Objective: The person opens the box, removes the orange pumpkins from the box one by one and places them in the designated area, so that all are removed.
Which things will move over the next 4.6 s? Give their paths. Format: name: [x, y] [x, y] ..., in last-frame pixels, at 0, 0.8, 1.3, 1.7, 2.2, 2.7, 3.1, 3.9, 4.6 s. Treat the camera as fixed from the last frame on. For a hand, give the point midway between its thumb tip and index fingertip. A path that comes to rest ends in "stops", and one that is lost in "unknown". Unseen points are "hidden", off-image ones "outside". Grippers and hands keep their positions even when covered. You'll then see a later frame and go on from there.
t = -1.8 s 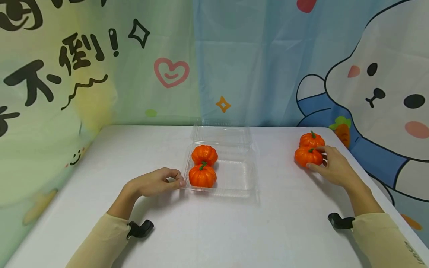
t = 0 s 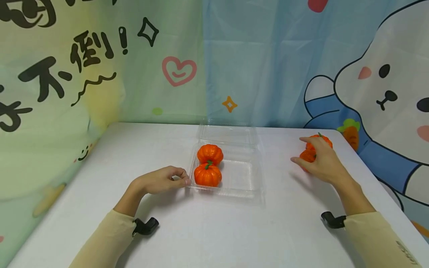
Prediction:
right hand: [299, 149] [283, 148] [273, 148] [265, 149] [255, 147] [246, 147] [239, 150] [226, 153] [220, 160]

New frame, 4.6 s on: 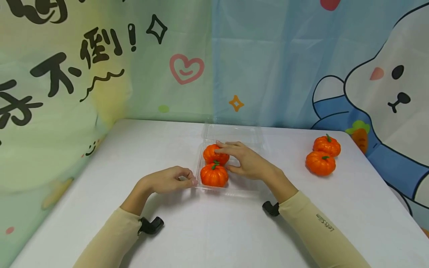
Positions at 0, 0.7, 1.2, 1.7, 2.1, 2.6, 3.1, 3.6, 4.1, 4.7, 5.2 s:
small orange pumpkin: [216, 155] [223, 155] [224, 155] [224, 153] [228, 149] [236, 147] [249, 144] [265, 145] [279, 144] [292, 148] [296, 157]
right hand: [226, 159] [229, 159] [228, 159] [229, 157] [233, 152] [243, 149] [257, 147] [273, 147] [287, 146] [299, 150] [304, 157]

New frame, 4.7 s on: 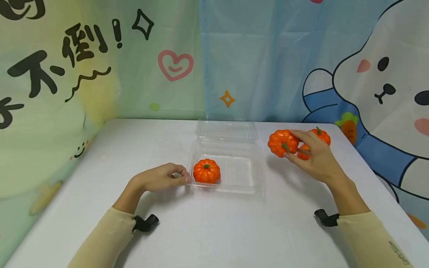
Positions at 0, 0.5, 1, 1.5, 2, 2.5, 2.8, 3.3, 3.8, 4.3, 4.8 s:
small orange pumpkin: [283, 143] [288, 151] [290, 158] [295, 164] [298, 168] [298, 168] [296, 169] [288, 171] stops
left hand: [195, 181] [194, 181] [194, 180] [194, 180] [194, 180] [194, 180] [194, 180] [193, 180] [191, 181] [189, 181] [185, 181]
right hand: [290, 144] [295, 151] [300, 158] [304, 164] [307, 166] [308, 166] [306, 164] [301, 161] [290, 159] [276, 156] [261, 155]

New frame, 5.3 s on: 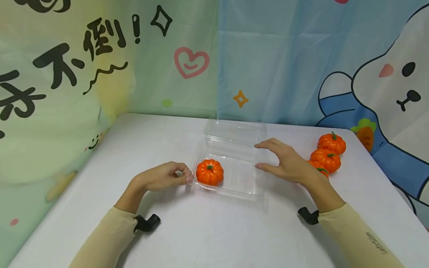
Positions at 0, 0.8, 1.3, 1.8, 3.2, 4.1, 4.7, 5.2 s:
small orange pumpkin: [210, 173] [210, 173] [210, 173] [210, 173] [209, 174] [220, 163] [239, 158] [263, 157]
right hand: [260, 157] [235, 157] [222, 163] [219, 166] [216, 172] [226, 166] [244, 160] [266, 158]

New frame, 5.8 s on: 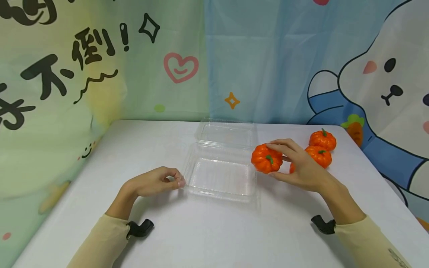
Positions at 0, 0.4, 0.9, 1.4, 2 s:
small orange pumpkin: [267, 159] [274, 163] [279, 176] [281, 184] [283, 186]
right hand: [272, 160] [280, 166] [284, 176] [286, 183] [288, 184]

